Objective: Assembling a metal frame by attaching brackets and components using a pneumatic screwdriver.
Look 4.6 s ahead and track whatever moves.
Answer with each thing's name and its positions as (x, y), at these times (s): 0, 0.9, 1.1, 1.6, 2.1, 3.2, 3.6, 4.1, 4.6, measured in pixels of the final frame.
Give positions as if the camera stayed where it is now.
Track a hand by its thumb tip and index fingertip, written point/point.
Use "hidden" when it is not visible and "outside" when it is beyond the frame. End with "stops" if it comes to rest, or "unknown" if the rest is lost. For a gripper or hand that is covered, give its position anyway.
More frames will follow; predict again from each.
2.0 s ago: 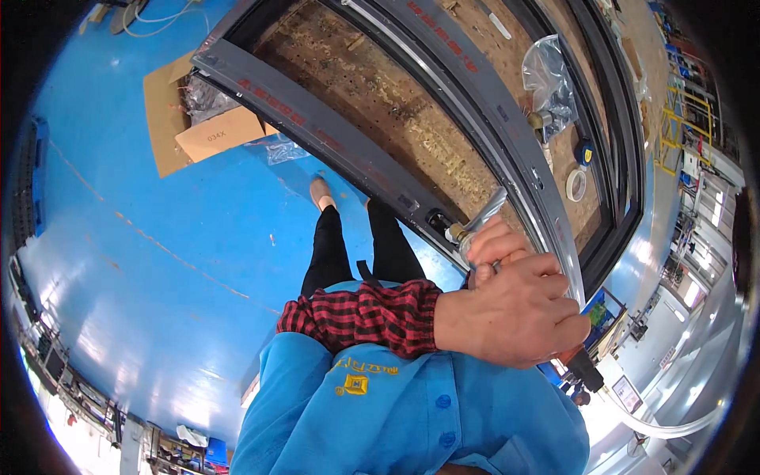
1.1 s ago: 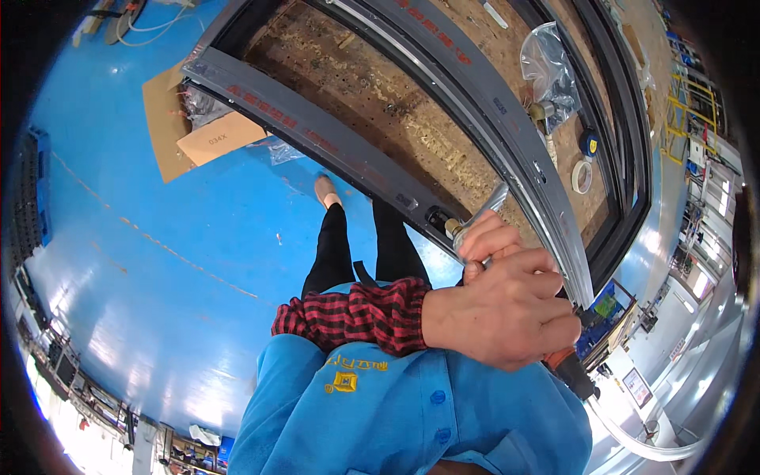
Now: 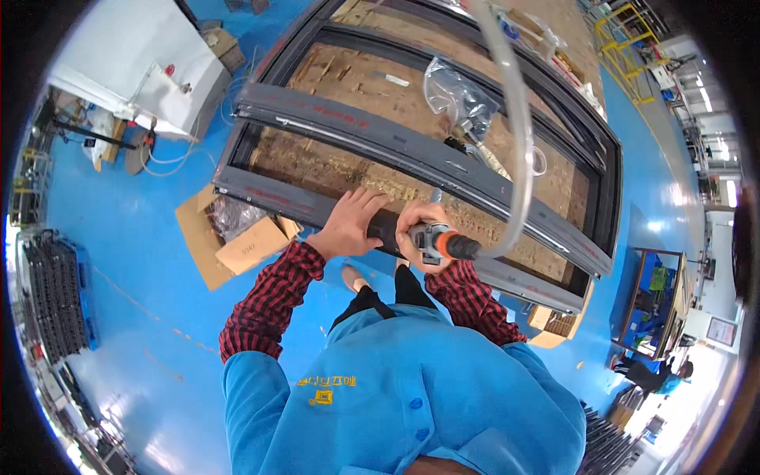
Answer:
pneumatic screwdriver: (430, 240) (533, 268) (522, 266) (494, 252) (488, 265) (500, 267) (519, 245) (510, 156) (521, 149)
gray window handle with black base: (435, 197) (413, 234) (402, 231) (415, 234) (419, 237) (409, 242) (404, 238) stops
gray window handle with black base: (465, 150) (465, 150) (465, 150) (465, 150) (465, 150) (465, 150) (465, 150) (452, 160) (452, 139)
left hand: (379, 242)/(390, 201) (400, 242)/(416, 213) (395, 246)/(387, 221) (407, 223)/(386, 220) (432, 228)/(422, 217) (389, 227)/(377, 232) (385, 187)/(374, 191) (439, 149)/(443, 143) (437, 136)/(436, 129)
right hand: (398, 236)/(410, 223) (514, 262)/(527, 257) (505, 260)/(515, 254) (479, 253)/(485, 245) (472, 266)/(480, 255) (481, 268)/(489, 257) (505, 254)/(508, 240) (516, 167)/(520, 156) (513, 154)/(519, 139)

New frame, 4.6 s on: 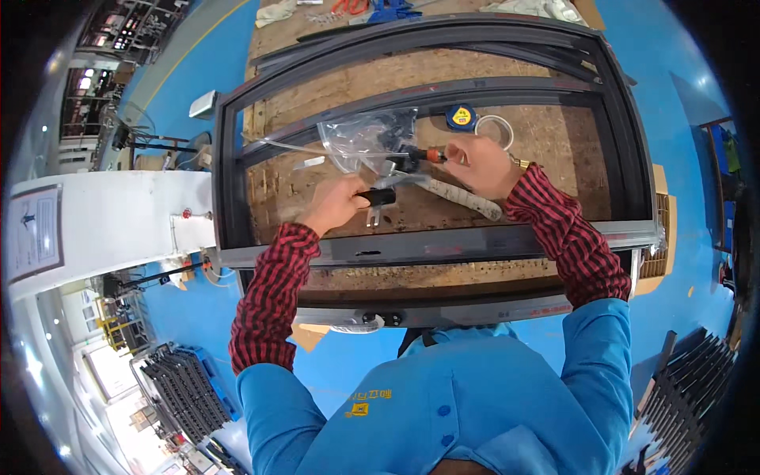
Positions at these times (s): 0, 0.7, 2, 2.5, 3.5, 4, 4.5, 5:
pneumatic screwdriver: (457, 156) (478, 161) stops
gray window handle with black base: (382, 192) (337, 263) (351, 333) (354, 339) (360, 354) (355, 348) (353, 342) (353, 356)
left hand: (365, 201)/(362, 194) (321, 258)/(336, 268) (343, 300)/(364, 295) (344, 311)/(360, 298) (357, 310)/(364, 306) (342, 310)/(355, 296) (340, 318)/(352, 297) (348, 363)/(334, 331)
right hand: (453, 166)/(451, 143) (341, 261)/(339, 216) (375, 323)/(376, 319) (368, 326)/(372, 324) (366, 333)/(369, 332) (369, 341)/(376, 333) (361, 329)/(364, 333) (383, 334)/(382, 332)

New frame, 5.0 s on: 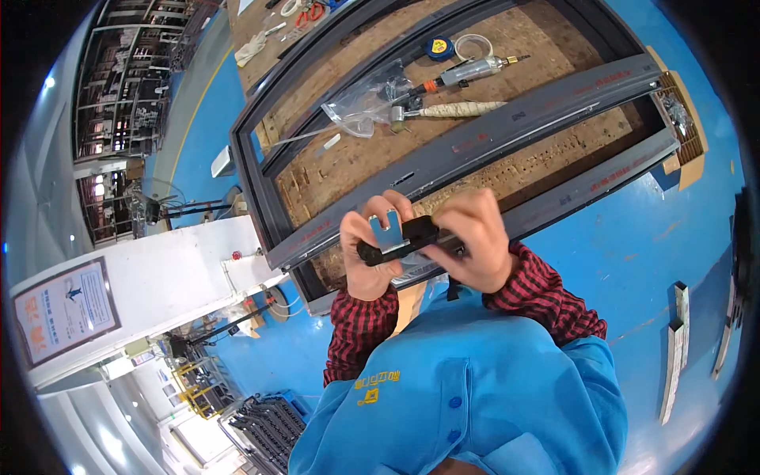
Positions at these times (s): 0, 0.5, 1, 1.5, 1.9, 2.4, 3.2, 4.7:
gray window handle with black base: (398, 241) (416, 229) (423, 218) (417, 230) (427, 217) (407, 255) (362, 256) (382, 179)
left hand: (403, 274)/(378, 242) (420, 266)/(389, 247) (440, 251)/(408, 209) (438, 252)/(422, 225) (430, 224)/(416, 202) (378, 249)/(373, 246) (337, 268)/(338, 279) (374, 176)/(381, 175)
right hand: (436, 235)/(431, 224) (457, 223)/(457, 214) (457, 209)/(468, 199) (454, 210)/(462, 189) (435, 237)/(436, 223) (432, 271)/(442, 270) (403, 254)/(400, 260) (409, 155)/(418, 153)

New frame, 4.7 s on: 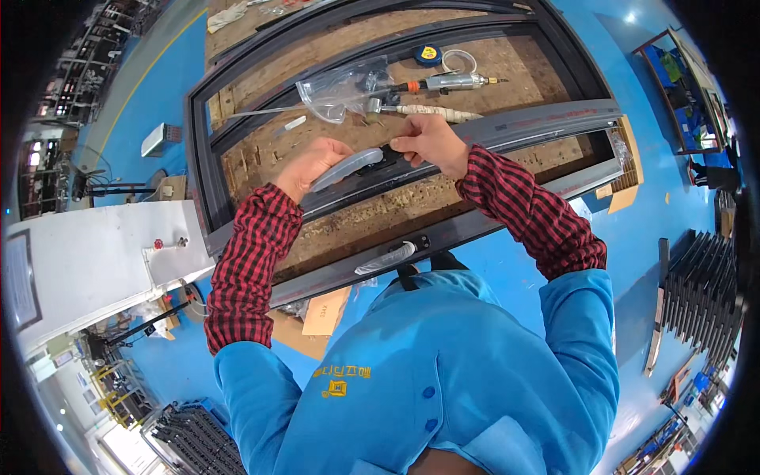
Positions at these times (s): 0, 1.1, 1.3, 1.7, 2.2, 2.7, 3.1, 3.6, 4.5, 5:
gray window handle with black base: (356, 164) (358, 157) (360, 165) (362, 177) (359, 186) (360, 188) (361, 173) (358, 152) (359, 101) (353, 103)
hammer with tape-wrapped handle: (425, 112) (425, 112) (425, 112) (417, 116) (377, 82) (391, 83) stops
small metal screw: hidden hidden hidden hidden (449, 109) (435, 113) (421, 116) (410, 121) (390, 130) (393, 134)
left hand: (347, 160)/(353, 161) (383, 168)/(375, 154) (383, 172)/(374, 156) (386, 180)/(379, 162) (387, 185)/(376, 165) (388, 186)/(376, 165) (387, 176)/(377, 157) (386, 159)/(375, 154) (381, 108)/(364, 123) (379, 117)/(365, 111)
right hand: (392, 143)/(401, 143) (399, 145)/(401, 145) (401, 149)/(402, 146) (443, 115)/(445, 108) (400, 80)/(393, 72) (457, 119)/(455, 115) (428, 114)/(422, 113) (401, 143)/(396, 143) (399, 124)/(394, 126) (399, 128)/(396, 129)

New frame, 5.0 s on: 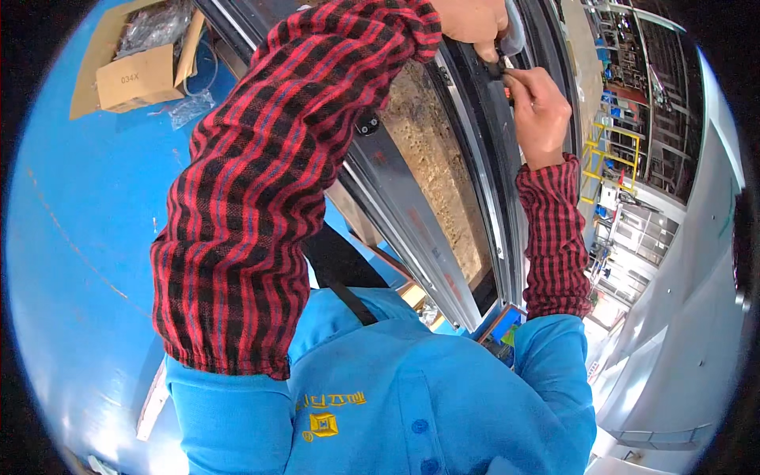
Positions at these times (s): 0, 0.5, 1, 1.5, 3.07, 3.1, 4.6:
pneumatic screwdriver: hidden hidden hidden hidden (610, 182) (624, 187) (643, 109)
gray window handle with black base: (511, 36) (507, 28) (510, 27) (491, 23) (445, 28) (448, 29) (460, 39)
small metal screw: (505, 72) (505, 56) (511, 61) hidden hidden hidden hidden
left hand: (492, 59)/(492, 45) (487, 53)/(485, 36) (496, 56)/(479, 40) (475, 55)/(470, 40) (436, 69)/(461, 54) (440, 70)/(463, 55) (454, 71)/(465, 58)
right hand: (512, 81)/(509, 77) (508, 70)/(508, 70) (513, 74)/(512, 74) (496, 87)/(500, 76) (591, 173)/(595, 164) (600, 173)/(606, 164) (585, 86)/(604, 88)

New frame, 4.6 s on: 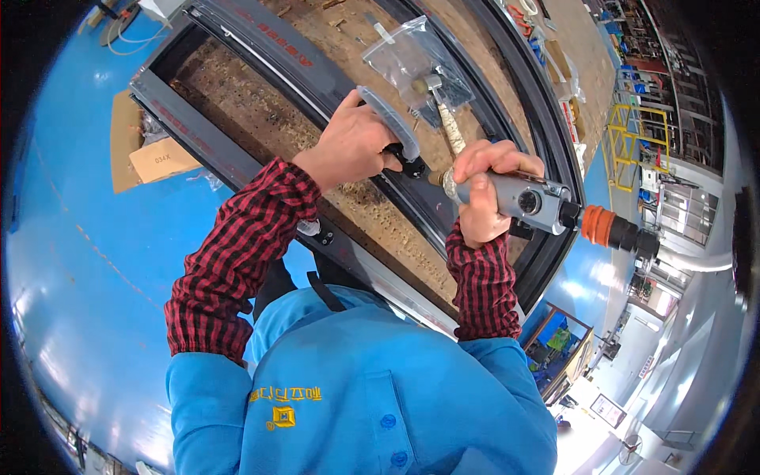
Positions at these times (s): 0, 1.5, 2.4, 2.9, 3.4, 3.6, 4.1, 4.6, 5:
pneumatic screwdriver: (522, 199) (510, 191) (487, 120) (474, 159) stops
gray window handle with black base: (393, 128) (397, 129) (395, 136) (390, 133) (400, 134) (397, 129) (409, 126) (434, 138) (433, 139)
left hand: (393, 162)/(400, 146) (396, 166)/(399, 149) (365, 155)/(385, 132) (359, 151)/(383, 129) (357, 144)/(386, 116) (372, 147)/(393, 130) (395, 119)/(366, 122) (436, 131)/(397, 114) (370, 146)/(389, 126)
right hand: (474, 178)/(502, 168) (458, 167)/(489, 155) (475, 143)/(497, 130) (483, 182)/(483, 179) (480, 187)/(483, 184) (427, 169)/(432, 159) (404, 178)/(411, 170) (404, 177)/(410, 171) (425, 181)/(431, 173)

